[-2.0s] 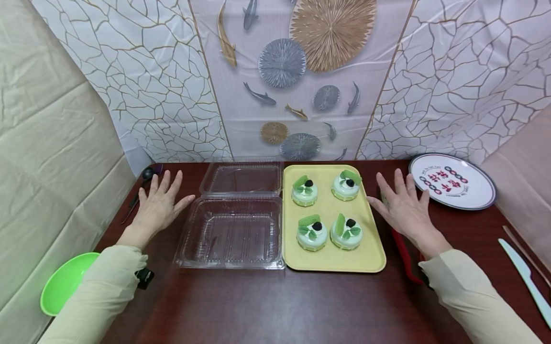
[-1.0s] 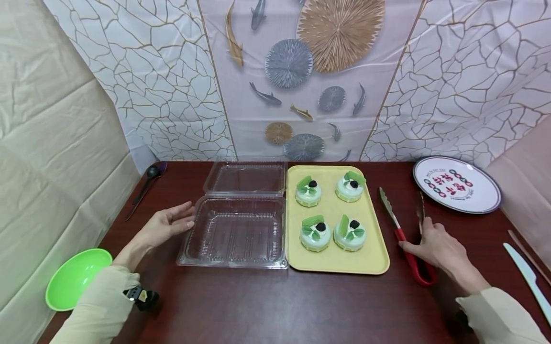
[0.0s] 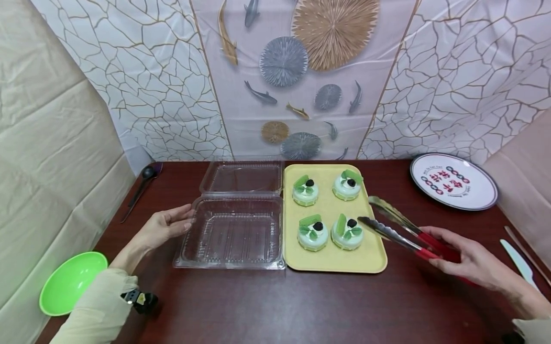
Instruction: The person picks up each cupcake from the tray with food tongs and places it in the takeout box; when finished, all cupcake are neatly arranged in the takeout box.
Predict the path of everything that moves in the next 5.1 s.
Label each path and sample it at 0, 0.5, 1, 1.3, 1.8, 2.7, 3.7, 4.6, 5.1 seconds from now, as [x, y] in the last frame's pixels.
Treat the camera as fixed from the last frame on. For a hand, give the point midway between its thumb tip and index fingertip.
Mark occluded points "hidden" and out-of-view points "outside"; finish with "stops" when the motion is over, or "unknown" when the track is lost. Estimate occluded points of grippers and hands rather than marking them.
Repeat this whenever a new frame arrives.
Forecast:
red-handled metal tongs: [417, 242] [408, 251] [403, 250] [409, 238] [302, 231] [255, 236] [345, 221] [364, 246] [364, 237]
green cupcake with berry: [346, 233] [346, 233] [348, 231] [355, 214] [248, 223] [210, 246] stops
green cupcake with berry: [313, 233] [313, 233] [313, 233] [313, 233] [313, 233] [313, 233] [313, 233] [313, 233] [312, 219]
right hand: [426, 243] [418, 253] [416, 251] [420, 240] [319, 229] [269, 232] [358, 223] [377, 247] [378, 239]

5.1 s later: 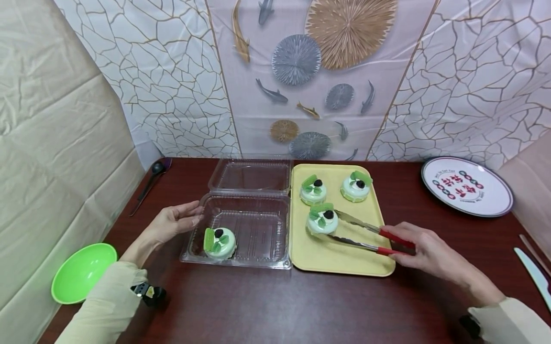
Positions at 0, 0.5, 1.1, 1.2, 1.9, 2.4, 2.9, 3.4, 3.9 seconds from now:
red-handled metal tongs: [378, 241] [320, 216] [288, 214] [287, 214] [282, 215] stops
green cupcake with berry: [322, 220] [265, 202] [240, 213] [239, 214] [237, 216] [233, 216] [236, 217] [236, 217] [231, 217]
right hand: [387, 242] [332, 216] [301, 212] [300, 211] [294, 213] [290, 214] [291, 215] stops

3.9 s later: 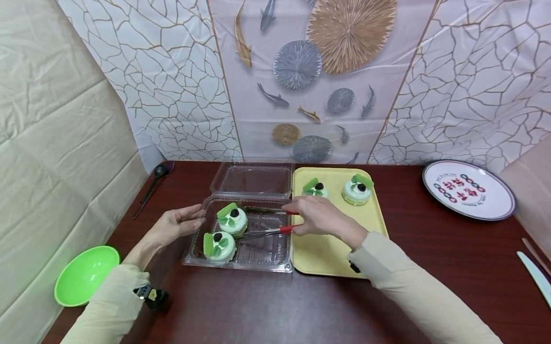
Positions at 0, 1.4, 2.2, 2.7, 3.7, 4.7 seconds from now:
red-handled metal tongs: [282, 221] [400, 216] [355, 216] [308, 229] [298, 230] [376, 202]
green cupcake with berry: [357, 190] [357, 190] [299, 200] [255, 239] [252, 246] [253, 248]
right hand: [296, 218] [413, 218] [367, 216] [320, 226] [311, 227] [384, 204]

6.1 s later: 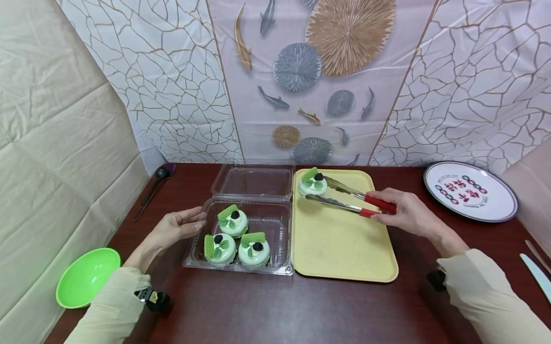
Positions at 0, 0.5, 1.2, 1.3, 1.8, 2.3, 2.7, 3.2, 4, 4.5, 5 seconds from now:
red-handled metal tongs: [362, 204] [324, 213] [316, 213] [315, 213] [311, 213] [307, 214] [308, 213] [305, 214] [305, 216] [306, 216] [310, 214]
green cupcake with berry: [313, 183] [270, 209] [263, 215] [263, 216] [261, 218] [259, 219] [260, 219] [259, 219] [259, 221] stops
right hand: [372, 207] [336, 213] [328, 211] [327, 212] [323, 213] [320, 214] [322, 213] [319, 214] [320, 217] [319, 214] [323, 213]

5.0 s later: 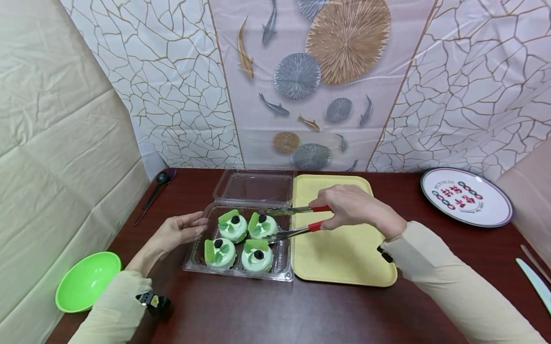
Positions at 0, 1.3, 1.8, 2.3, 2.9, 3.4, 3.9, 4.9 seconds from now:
red-handled metal tongs: [310, 218] [308, 222] [309, 226] [314, 225] [328, 232] [318, 234] [317, 233] [308, 237]
right hand: [322, 216] [322, 221] [321, 227] [326, 226] [339, 231] [331, 233] [329, 232] [320, 235]

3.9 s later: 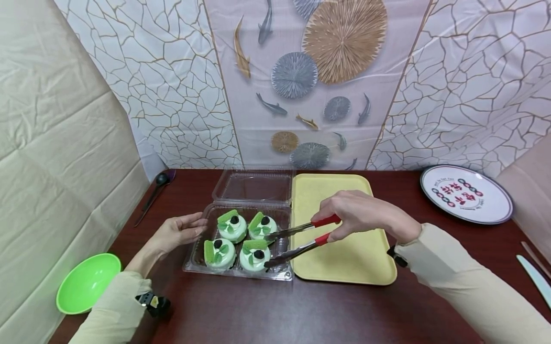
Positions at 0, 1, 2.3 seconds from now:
red-handled metal tongs: [315, 232] [306, 236] [401, 214]
right hand: [327, 231] [318, 234] [407, 214]

